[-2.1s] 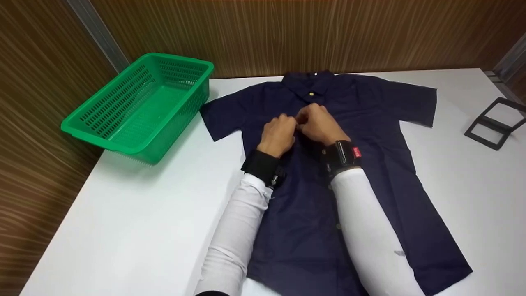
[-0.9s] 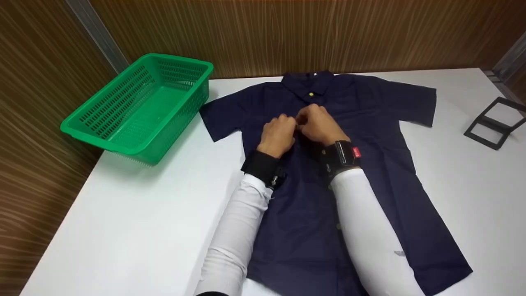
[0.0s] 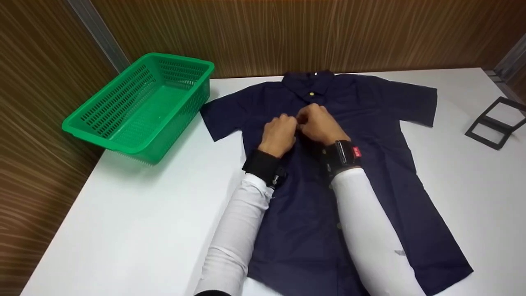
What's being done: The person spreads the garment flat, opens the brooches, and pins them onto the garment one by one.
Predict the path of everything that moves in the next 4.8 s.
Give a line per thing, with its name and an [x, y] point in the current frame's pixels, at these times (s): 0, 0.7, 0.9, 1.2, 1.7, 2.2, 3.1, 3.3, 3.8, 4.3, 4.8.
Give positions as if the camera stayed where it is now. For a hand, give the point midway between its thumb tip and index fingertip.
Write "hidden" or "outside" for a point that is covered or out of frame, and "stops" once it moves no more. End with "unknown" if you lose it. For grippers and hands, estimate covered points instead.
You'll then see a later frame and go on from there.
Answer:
right hand: [301, 124] [301, 124] [301, 124] [302, 124] [301, 124] [302, 124] [301, 124] [301, 125] [300, 126] [296, 139] [295, 139]

